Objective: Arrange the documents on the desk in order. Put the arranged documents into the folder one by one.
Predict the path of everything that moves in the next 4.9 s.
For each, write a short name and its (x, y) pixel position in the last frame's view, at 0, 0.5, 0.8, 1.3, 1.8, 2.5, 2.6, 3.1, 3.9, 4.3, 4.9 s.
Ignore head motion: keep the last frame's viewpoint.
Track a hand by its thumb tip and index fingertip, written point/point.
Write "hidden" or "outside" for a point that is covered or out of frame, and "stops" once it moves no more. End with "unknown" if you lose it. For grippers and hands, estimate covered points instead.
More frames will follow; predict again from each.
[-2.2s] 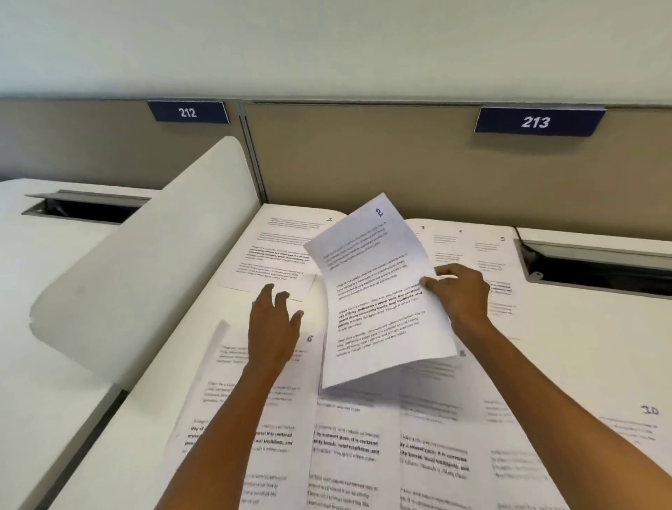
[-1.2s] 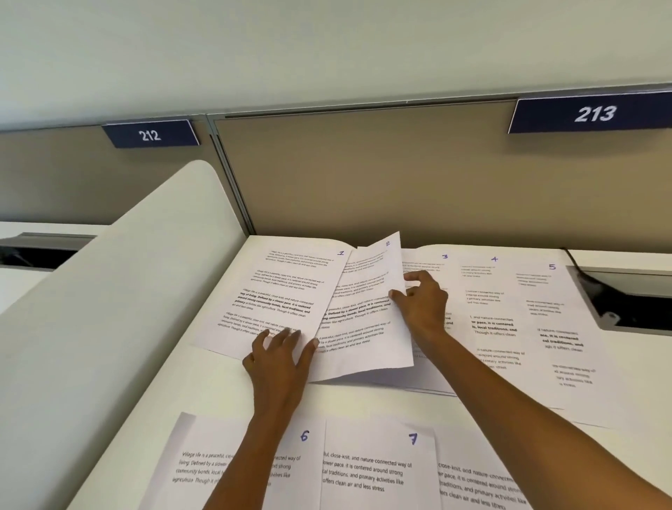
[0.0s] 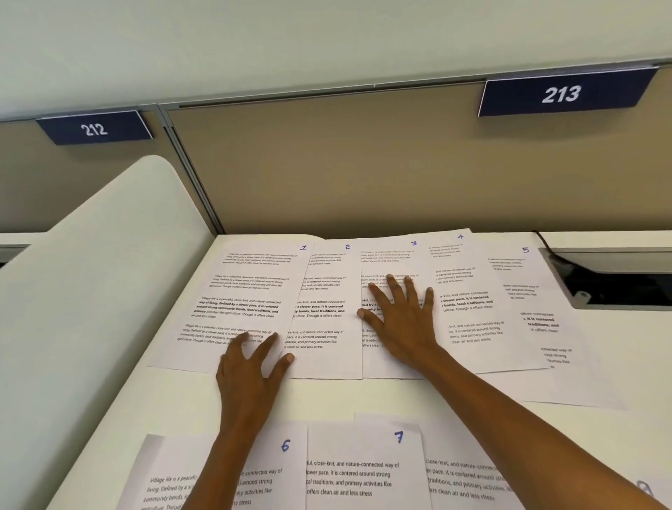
left hand: (286, 355)/(273, 335) (307, 389)/(284, 348) outside/(278, 503) outside outside outside outside outside unknown
right hand: (366, 310)/(371, 279) (405, 361)/(412, 304) outside/(455, 481) outside outside outside outside outside unknown

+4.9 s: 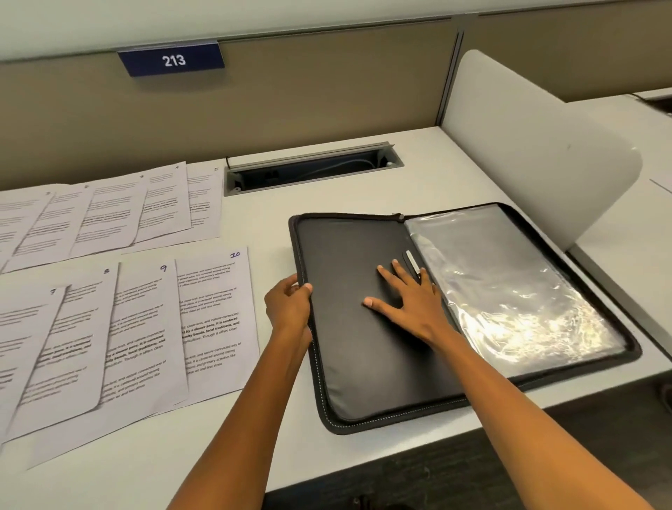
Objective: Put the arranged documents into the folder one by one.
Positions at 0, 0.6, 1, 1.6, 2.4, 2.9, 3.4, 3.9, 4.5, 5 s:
printed sheet numbered 1: (17, 223) (17, 223) (17, 223) (17, 223) (17, 223) (17, 223) (5, 244) (7, 243) (30, 224) (125, 219)
black zippered folder: (441, 307) (296, 317) (270, 323) (347, 306) stops
left hand: (309, 288)/(295, 276) (137, 302)/(127, 287) (138, 322)/(115, 315) (191, 327)/(163, 304) outside outside outside outside outside (33, 241)/(32, 234)
right hand: (366, 301)/(379, 265) (241, 326)/(255, 288) (253, 327)/(271, 284) (179, 313)/(206, 271) outside outside/(5, 234) outside/(35, 231) (4, 226)/(12, 225) (41, 211)/(49, 204) (134, 209)/(146, 200)

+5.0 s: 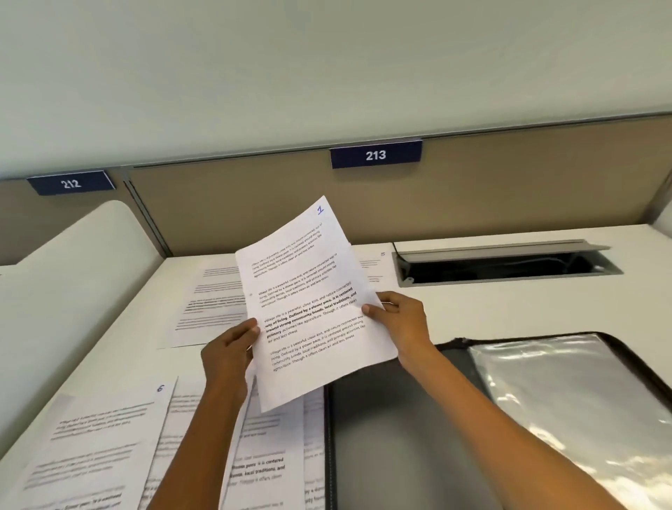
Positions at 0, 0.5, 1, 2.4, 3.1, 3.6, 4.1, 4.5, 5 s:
printed sheet numbered 1: (313, 305) (454, 351) (608, 504) outside outside outside outside outside outside
clear plastic sleeve: (578, 410) (578, 410) (578, 410) (578, 410) (578, 410) (578, 410) (579, 442) (589, 446) (602, 452)
left hand: (259, 333)/(255, 323) (403, 383)/(394, 367) (564, 494)/(514, 427) outside outside outside outside outside outside
right hand: (359, 311)/(367, 301) (536, 376)/(541, 363) outside outside outside outside outside outside outside

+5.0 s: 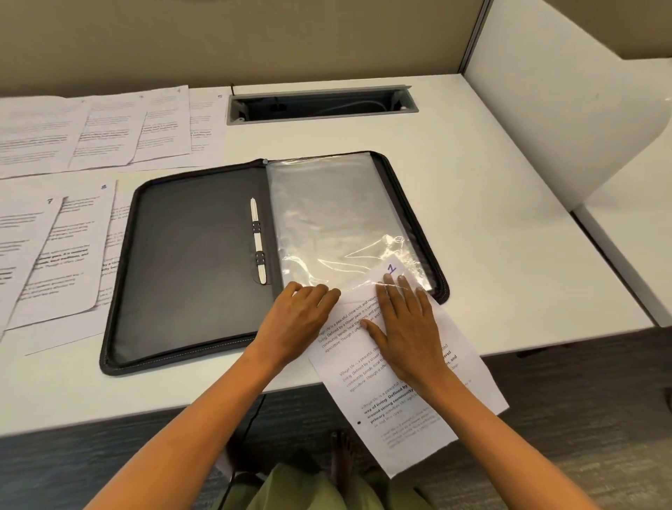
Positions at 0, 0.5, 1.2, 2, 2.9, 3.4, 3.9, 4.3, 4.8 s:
printed sheet numbered 1: (399, 363) (400, 352) (407, 359) (362, 345) (362, 313) (351, 276) (340, 248) (340, 244) (336, 216)
left hand: (318, 312)/(332, 291) (338, 306)/(332, 285) (326, 310)/(328, 293) (323, 297)/(326, 282) (333, 294)/(334, 273) (339, 299)/(329, 259) (335, 303)/(321, 255) (328, 295)/(327, 260) (327, 295)/(333, 263)
right hand: (364, 316)/(382, 285) (350, 331)/(347, 296) (331, 339)/(329, 303) (346, 305)/(361, 282) (340, 303)/(342, 273) (333, 271)/(341, 247) (329, 272)/(338, 250) (335, 293)/(344, 268) (332, 264)/(340, 236)

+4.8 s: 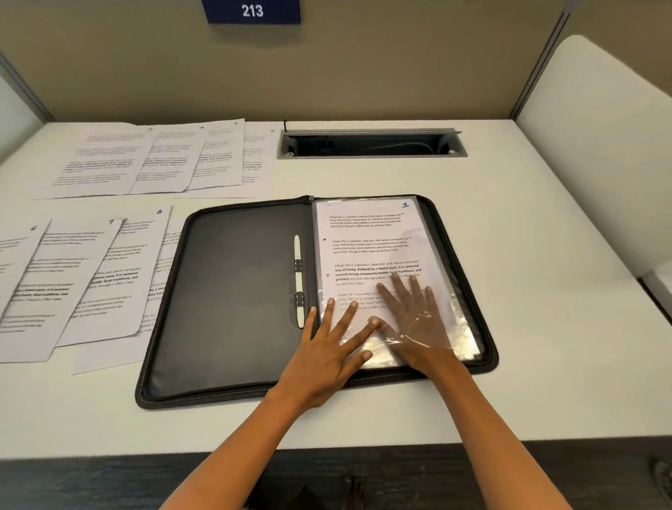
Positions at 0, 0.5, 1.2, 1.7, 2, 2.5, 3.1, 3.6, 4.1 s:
printed sheet numbered 1: (380, 263) (380, 262) (380, 262) (369, 261) (304, 237) (244, 274) stops
clear plastic sleeve: (385, 276) (385, 276) (385, 282) (368, 279) (297, 254) (239, 290) stops
left hand: (368, 351)/(376, 316) (368, 351)/(379, 318) (367, 352)/(378, 321) (338, 315)/(331, 265) (243, 256)/(240, 217) (189, 301)/(190, 273) (189, 350)/(190, 291) (88, 229)/(79, 202) (60, 182)/(45, 176)
right hand: (373, 314)/(382, 283) (385, 332)/(389, 311) (462, 315)/(464, 319) (413, 295)/(418, 299) (265, 305)/(273, 310) (169, 353)/(180, 353) (198, 354)/(213, 287) (118, 233)/(134, 199) (116, 160)/(130, 158)

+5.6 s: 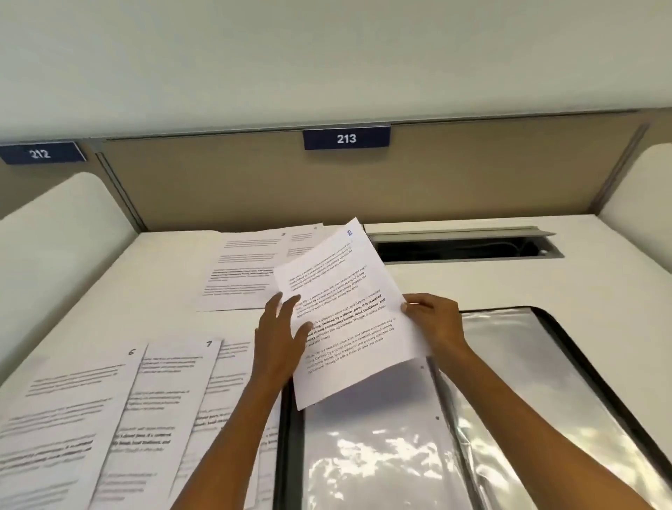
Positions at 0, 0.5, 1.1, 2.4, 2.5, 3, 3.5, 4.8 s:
printed sheet numbered 2: (346, 313) (540, 462) outside outside outside outside outside outside
left hand: (310, 320)/(295, 292) (553, 493)/(474, 392) (565, 501)/(533, 482) outside outside outside/(562, 506) outside outside
right hand: (401, 308)/(399, 302) (627, 457)/(615, 438) outside/(555, 445) outside outside outside outside outside

